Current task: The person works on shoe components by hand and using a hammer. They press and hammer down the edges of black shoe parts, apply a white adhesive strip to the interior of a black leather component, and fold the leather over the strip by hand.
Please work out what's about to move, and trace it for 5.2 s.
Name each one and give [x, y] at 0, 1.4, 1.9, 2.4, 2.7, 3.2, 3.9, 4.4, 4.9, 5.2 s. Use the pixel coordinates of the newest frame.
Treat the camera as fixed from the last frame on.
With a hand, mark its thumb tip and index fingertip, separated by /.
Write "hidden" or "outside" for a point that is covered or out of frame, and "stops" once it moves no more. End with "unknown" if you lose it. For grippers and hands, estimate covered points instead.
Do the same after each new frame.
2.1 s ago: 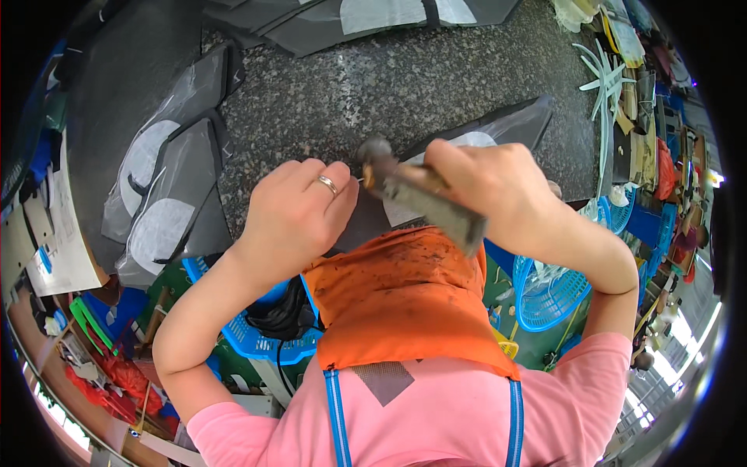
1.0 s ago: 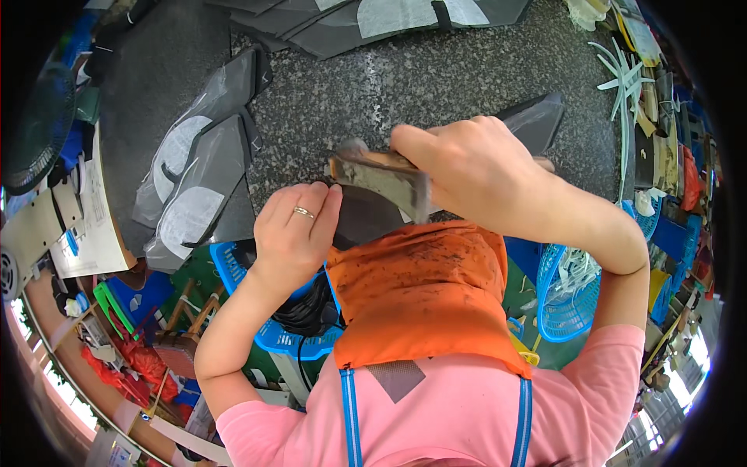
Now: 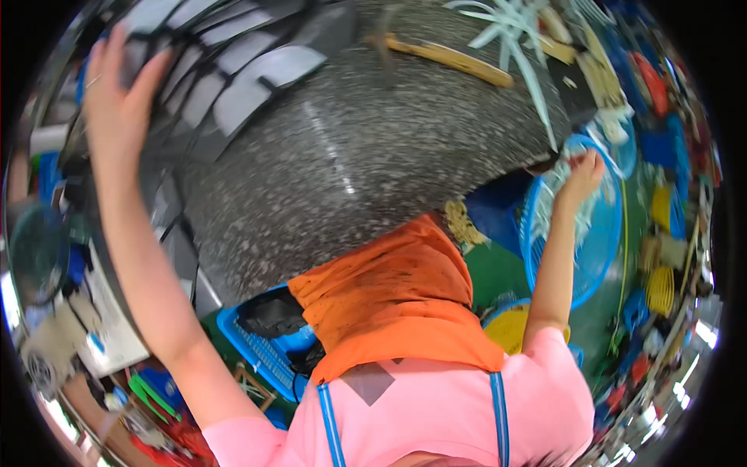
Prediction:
wooden-handled hammer: [434, 54] [434, 54] [434, 54] [434, 54] [434, 54] [434, 54] [435, 157] [421, 172] [416, 182] [446, 134]
black leather shoe part with white patch: [158, 18] [182, 13] [171, 2] [115, 101] stops
black leather shoe part with white patch: [181, 269] [181, 269] [181, 269] [184, 281] [187, 285] [312, 243] [328, 236] [319, 241] [337, 246] [361, 202]
right hand: [586, 145]/[578, 142] [542, 154]/[545, 158] [537, 154]/[538, 156] [546, 162]/[544, 152] [549, 154]/[545, 146] [545, 109]/[546, 105] [436, 178]/[448, 159] [425, 185]/[433, 163] [423, 188]/[429, 169] [441, 147]/[447, 132]

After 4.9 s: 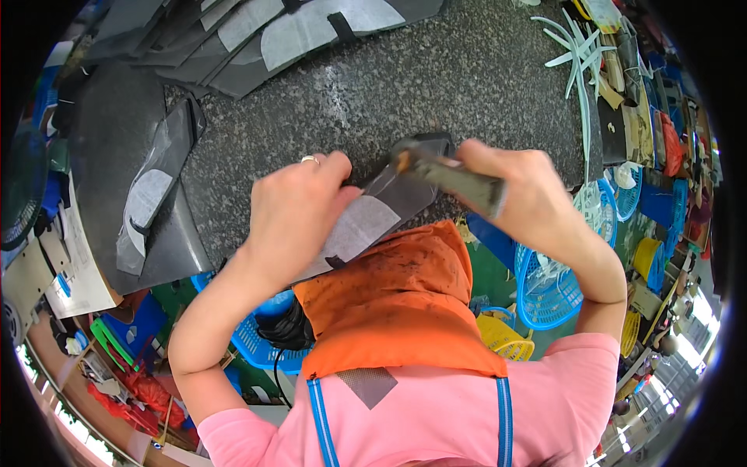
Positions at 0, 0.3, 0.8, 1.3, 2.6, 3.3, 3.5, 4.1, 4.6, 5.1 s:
wooden-handled hammer: [449, 175] [489, 135] [465, 158] [463, 150] [370, 214] [332, 201] [456, 96] [544, 133] [505, 133] [462, 150]
black leather shoe part with white patch: [356, 228] [393, 183] [411, 176] [412, 166] [341, 190] [348, 188] outside stops
black leather shoe part with white patch: [149, 196] [149, 196] [149, 196] [149, 196] [149, 196] [149, 196] [149, 196] [149, 196] [308, 252] [329, 195]
left hand: [355, 185]/[344, 182] [388, 145]/[389, 129] [375, 165]/[389, 146] [373, 167]/[381, 153] [278, 229]/[283, 208] [275, 237]/[270, 220] [327, 245]/[307, 180] [146, 102]/[116, 88] [348, 214]/[349, 194] [372, 161]/[385, 144]
right hand: [461, 185]/[472, 167] [486, 148]/[495, 135] [473, 164]/[483, 148] [466, 166]/[471, 144] [375, 212]/[388, 185] [353, 207]/[357, 183] [420, 132]/[423, 98] [509, 126]/[512, 106] [474, 152]/[482, 120] [473, 173]/[487, 152]

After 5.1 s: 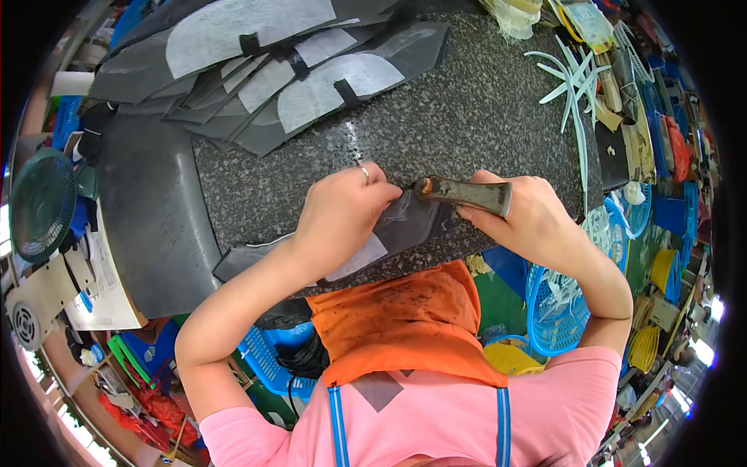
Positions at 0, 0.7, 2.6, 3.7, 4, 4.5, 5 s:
wooden-handled hammer: [465, 194] [425, 203] [423, 207] [345, 264] [332, 258] [443, 110] [498, 82]
black leather shoe part with white patch: [344, 239] [360, 254] [379, 232] [366, 232] [360, 240] [376, 229] [363, 215]
left hand: [383, 208]/[394, 192] [359, 233]/[360, 228] [345, 224]/[353, 215] [296, 267]/[295, 259] [291, 270]/[285, 262] [311, 287]/[288, 248] [348, 271]/[351, 239]
right hand: [472, 217]/[485, 196] [428, 216]/[451, 200] [429, 215]/[446, 193] [368, 261]/[372, 237] [351, 257]/[360, 234] [437, 118]/[439, 89] [538, 53]/[539, 44]

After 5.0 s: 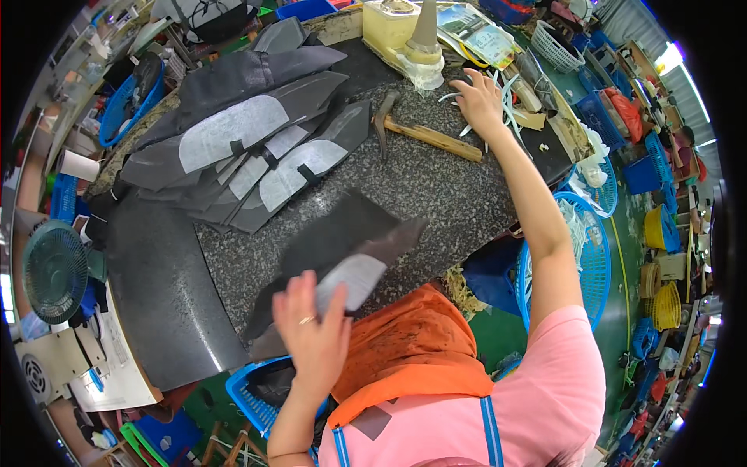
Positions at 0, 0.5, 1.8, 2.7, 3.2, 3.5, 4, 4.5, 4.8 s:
black leather shoe part with white patch: [338, 266] [317, 282] [325, 291] [310, 315] [307, 328] [306, 327] [320, 295] [328, 293] [337, 289]
white adhesive strip: [488, 107] [380, 302] [342, 289] [388, 248] [376, 259] [373, 253] [338, 246] [351, 233] [388, 260]
left hand: [338, 319]/[333, 287] [356, 346]/[335, 318] [376, 318]/[352, 282] [321, 344]/[313, 331] [297, 359]/[292, 332] [299, 368]/[272, 338] [320, 321]/[315, 307] [356, 322]/[329, 294] [348, 307]/[346, 278]
right hand: [456, 93]/[455, 85] [377, 312]/[377, 300] [392, 249]/[399, 244] [335, 322]/[314, 307] [354, 334]/[338, 329] [354, 328]/[337, 318] [389, 286]/[358, 276] [386, 274]/[357, 261] [410, 256]/[390, 242]

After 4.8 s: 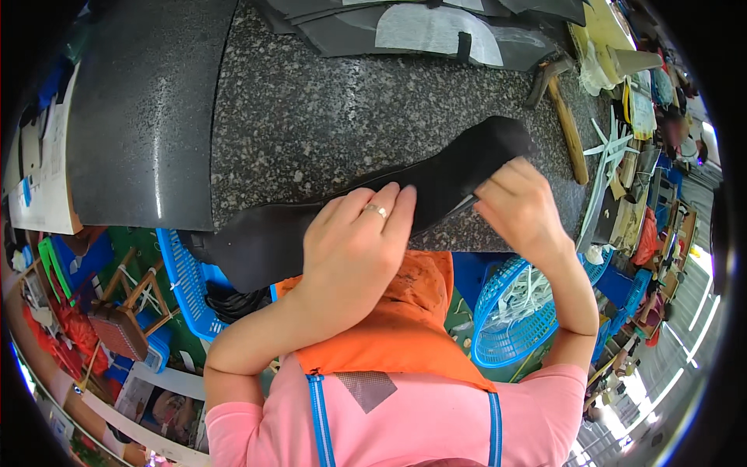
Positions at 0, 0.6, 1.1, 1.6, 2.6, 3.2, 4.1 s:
black leather shoe part with white patch: [397, 201] [407, 191] [403, 193] [387, 201] [374, 204] [163, 96] [156, 120]
white adhesive strip: hidden hidden hidden hidden hidden [608, 151] [478, 230]
left hand: [387, 224]/[410, 192] [416, 215]/[435, 185] [375, 223]/[392, 198] [377, 236]/[381, 212] [341, 254]/[352, 233] [142, 96]/[120, 65] [399, 289]/[395, 248]
right hand: [476, 212]/[473, 185] [471, 176]/[477, 152] [446, 223]/[462, 172] [415, 212]/[412, 206] [408, 237]/[412, 228] [590, 158]/[590, 139] [431, 266]/[438, 254]

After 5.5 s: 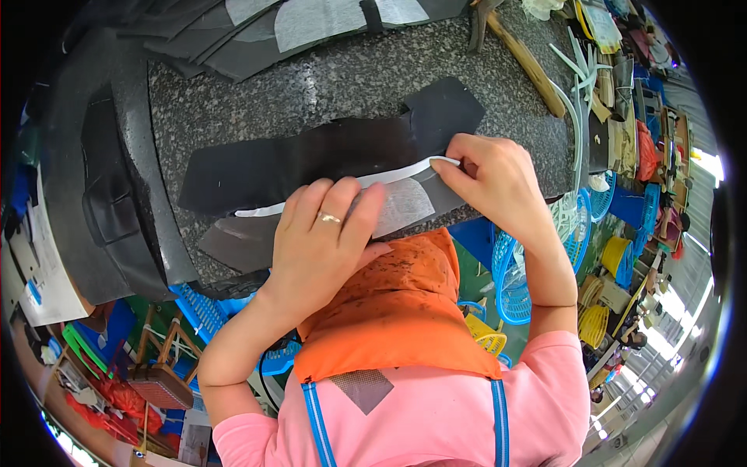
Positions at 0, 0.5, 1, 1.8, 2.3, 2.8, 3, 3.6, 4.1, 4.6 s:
black leather shoe part with white patch: [356, 181] [336, 187] [335, 224] [385, 203] [374, 201] [369, 192] [368, 183] [359, 192] [365, 190] [287, 224]
white adhesive strip: [356, 183] [320, 197] [449, 152] hidden hidden hidden hidden hidden hidden hidden
left hand: [371, 246]/[376, 191] [309, 248]/[310, 232] [263, 257]/[228, 216] [338, 239]/[361, 195] [381, 212]/[392, 167] [394, 198]/[402, 172] [391, 186]/[405, 158] [360, 217]/[360, 201] [371, 226]/[369, 216] [300, 275]/[173, 228]
right hand: [442, 163]/[466, 161] [349, 166]/[336, 120] [370, 261]/[346, 236] [467, 210]/[454, 185] [441, 188]/[430, 144] [443, 133]/[446, 110] [462, 104]/[463, 76] [399, 210]/[392, 190] [411, 225]/[399, 208] [377, 277]/[381, 249]

